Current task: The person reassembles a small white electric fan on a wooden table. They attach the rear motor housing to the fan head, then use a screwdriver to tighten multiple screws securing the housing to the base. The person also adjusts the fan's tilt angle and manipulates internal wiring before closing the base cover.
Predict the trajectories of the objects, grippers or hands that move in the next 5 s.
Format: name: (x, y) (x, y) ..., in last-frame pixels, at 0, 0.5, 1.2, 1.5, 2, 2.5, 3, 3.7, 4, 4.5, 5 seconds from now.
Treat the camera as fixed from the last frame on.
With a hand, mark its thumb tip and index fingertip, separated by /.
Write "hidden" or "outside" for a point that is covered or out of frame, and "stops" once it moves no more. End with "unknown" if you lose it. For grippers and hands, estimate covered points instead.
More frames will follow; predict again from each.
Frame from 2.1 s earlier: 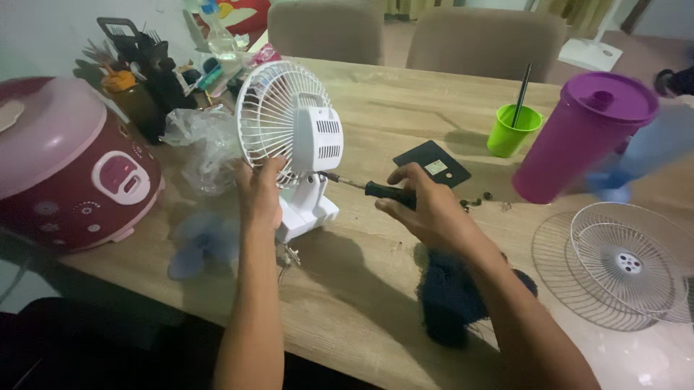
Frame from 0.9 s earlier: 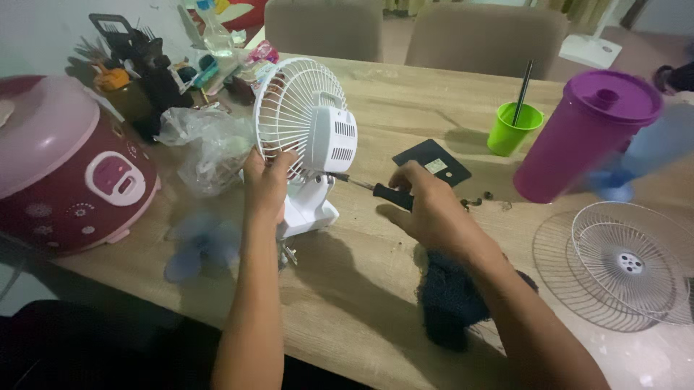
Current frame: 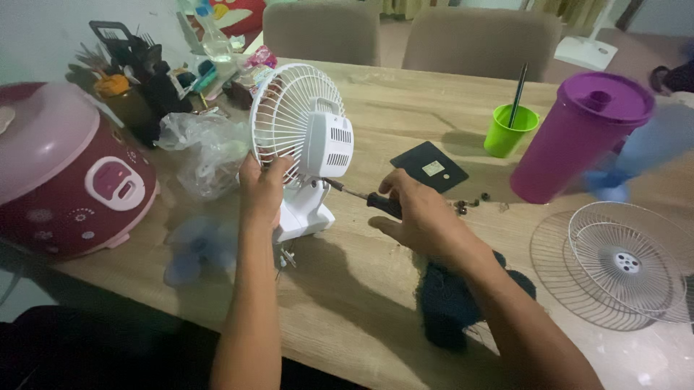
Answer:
right hand: (368, 220)/(382, 188) (374, 215)/(384, 190) (376, 209)/(384, 203) (372, 209)/(384, 193) (377, 209)/(388, 200) (375, 209)/(386, 192) (378, 206)/(386, 193) (367, 211)/(382, 188) (380, 202)/(389, 198) (369, 210)/(384, 189) (370, 208)/(381, 194)

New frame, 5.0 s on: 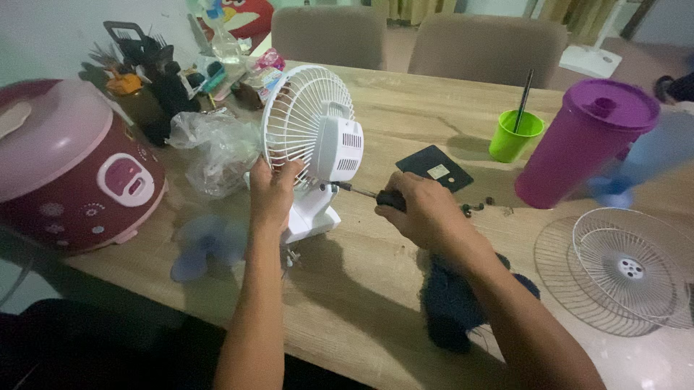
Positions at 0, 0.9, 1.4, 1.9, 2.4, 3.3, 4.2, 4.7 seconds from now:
right hand: (377, 209)/(388, 196) (372, 222)/(390, 196) (380, 211)/(394, 213) (380, 214)/(397, 212) (374, 212)/(386, 210) (368, 212)/(384, 196) (370, 212)/(383, 211) (370, 211)/(385, 211)

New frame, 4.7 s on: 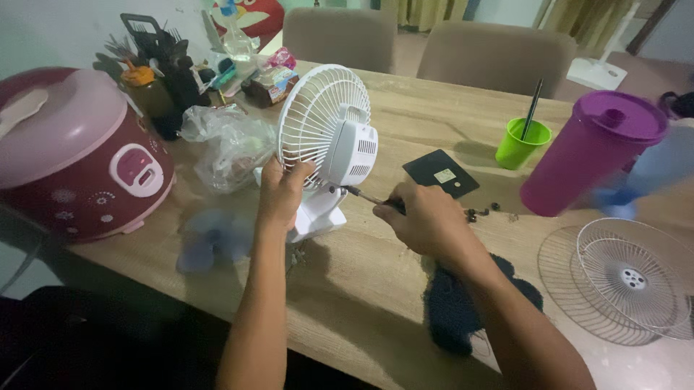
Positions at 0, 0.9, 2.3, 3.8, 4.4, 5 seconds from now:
small white electric fan: (330, 153) (328, 152) (324, 165) (325, 173) (320, 178) (318, 180)
black-handled screwdriver: (387, 204) (385, 204) (410, 193) (391, 147) (351, 143) (353, 142)
left hand: (310, 166)/(313, 147) (307, 168)/(311, 151) (299, 191)/(296, 182) (309, 154)/(243, 138) (311, 158)/(244, 147) (311, 159)/(245, 150)
right hand: (379, 212)/(393, 213) (378, 205)/(389, 219) (413, 202)/(421, 206) (373, 160)/(378, 158) (333, 158)/(340, 152) (336, 154)/(339, 145)

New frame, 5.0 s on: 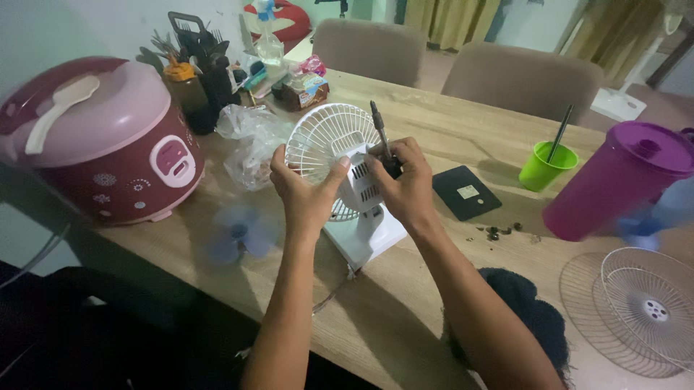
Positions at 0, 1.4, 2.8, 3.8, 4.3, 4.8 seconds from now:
small white electric fan: (349, 184) (345, 181) (340, 164) (348, 167) (355, 167) (358, 169)
black-handled screwdriver: (387, 149) (377, 148) (418, 185) (421, 184) (434, 185) (441, 190)
left hand: (345, 163)/(280, 148) (305, 157)/(309, 149) (307, 146)/(307, 133) (321, 148)/(322, 132) (329, 154)/(328, 132) (336, 154)/(338, 132)
right hand: (369, 160)/(373, 152) (361, 158)/(368, 154) (414, 200)/(405, 170) (426, 201)/(414, 176) (438, 204)/(439, 182) (441, 199)/(450, 186)

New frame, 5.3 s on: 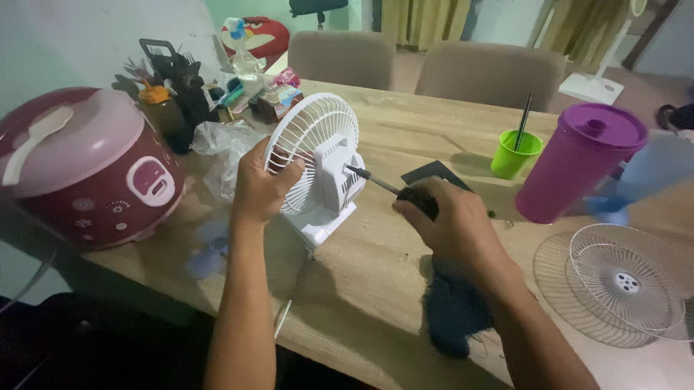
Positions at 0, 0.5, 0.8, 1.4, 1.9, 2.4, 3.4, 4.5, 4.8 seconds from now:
black-handled screwdriver: (400, 193) (396, 202) (400, 199) (397, 201) (392, 202) (392, 201) (397, 203) (393, 207) (392, 210)
right hand: (400, 210)/(414, 196) (389, 224)/(408, 196) (408, 219)/(415, 210) (398, 217)/(413, 202) (395, 219)/(411, 201) (393, 219)/(403, 207) (400, 212)/(412, 221) (389, 222)/(404, 217) (378, 228)/(407, 202)

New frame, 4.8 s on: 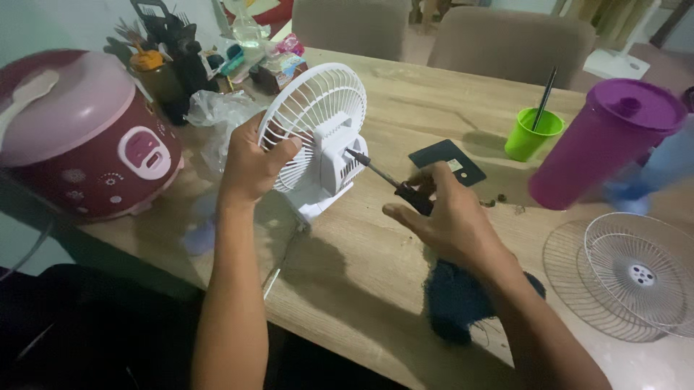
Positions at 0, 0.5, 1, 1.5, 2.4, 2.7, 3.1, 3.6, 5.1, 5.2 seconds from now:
left hand: (297, 141)/(302, 119) (294, 139)/(299, 121) (296, 142)/(299, 122) (299, 142)/(303, 121) (300, 144)/(304, 126) (302, 144)/(305, 125) (303, 145)/(306, 125) (305, 144)/(308, 127) (309, 153)/(312, 142) (308, 152)/(313, 142)
right hand: (384, 209)/(416, 181) (398, 200)/(414, 204) (384, 204)/(402, 187) (387, 202)/(406, 187) (392, 200)/(411, 192) (379, 207)/(410, 179) (386, 205)/(407, 186) (390, 208)/(415, 187) (393, 207)/(403, 206) (389, 218)/(401, 199)

